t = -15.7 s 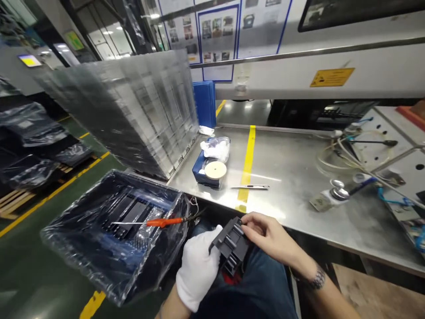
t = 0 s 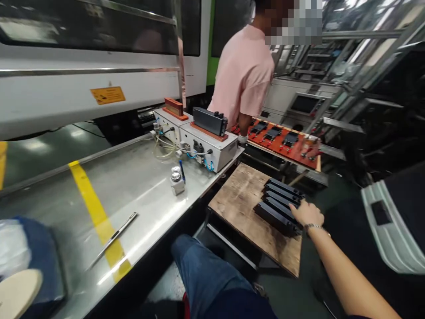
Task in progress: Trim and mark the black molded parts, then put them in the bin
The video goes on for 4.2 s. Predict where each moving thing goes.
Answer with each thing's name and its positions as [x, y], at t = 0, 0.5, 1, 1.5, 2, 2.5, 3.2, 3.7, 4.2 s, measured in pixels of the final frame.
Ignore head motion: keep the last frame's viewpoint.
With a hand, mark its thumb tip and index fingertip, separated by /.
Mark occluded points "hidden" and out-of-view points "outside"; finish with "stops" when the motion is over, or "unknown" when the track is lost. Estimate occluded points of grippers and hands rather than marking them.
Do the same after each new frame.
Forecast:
black molded part: [274, 220] [274, 219] [186, 268] outside outside outside outside outside hidden
metal trimming knife: [116, 237] [116, 237] [116, 237] [116, 250] [151, 242] outside outside outside outside
right hand: [284, 201]/[289, 199] [281, 212]/[286, 210] [197, 256]/[196, 239] [118, 259]/[118, 250] [147, 249]/[160, 244] outside outside outside outside

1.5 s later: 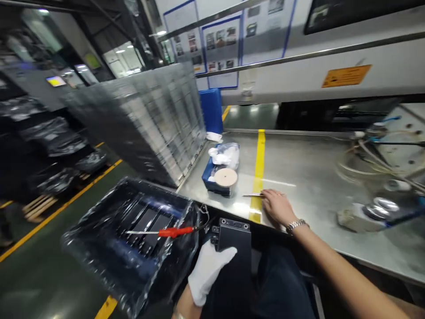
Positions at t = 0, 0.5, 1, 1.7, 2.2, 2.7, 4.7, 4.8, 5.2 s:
black molded part: [232, 264] [228, 279] [219, 268] [209, 255] [208, 257] hidden hidden hidden [192, 253]
metal trimming knife: [259, 195] [288, 220] [273, 255] [268, 294] outside [264, 303] [259, 283] [251, 311] outside
right hand: [255, 200]/[256, 195] [285, 221]/[286, 227] [276, 261]/[270, 250] [277, 284]/[269, 288] [259, 317]/outside [268, 302]/outside [246, 277]/[236, 272] [250, 288]/[230, 277] [250, 298]/[222, 297]

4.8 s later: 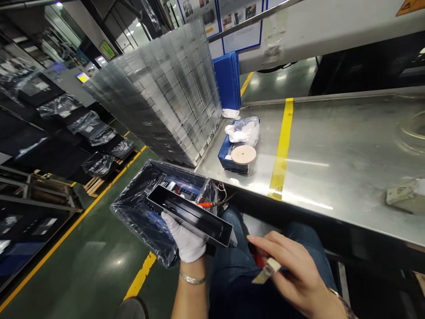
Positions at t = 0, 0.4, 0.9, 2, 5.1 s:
black molded part: hidden [211, 221] [225, 224] [243, 243] [252, 261]
metal trimming knife: [268, 269] [266, 284] [280, 292] [264, 215] [273, 232]
right hand: [268, 252]/[247, 241] [267, 261]/[239, 256] [272, 270]/[247, 270] [255, 213]/[257, 215] [296, 243]/[278, 235]

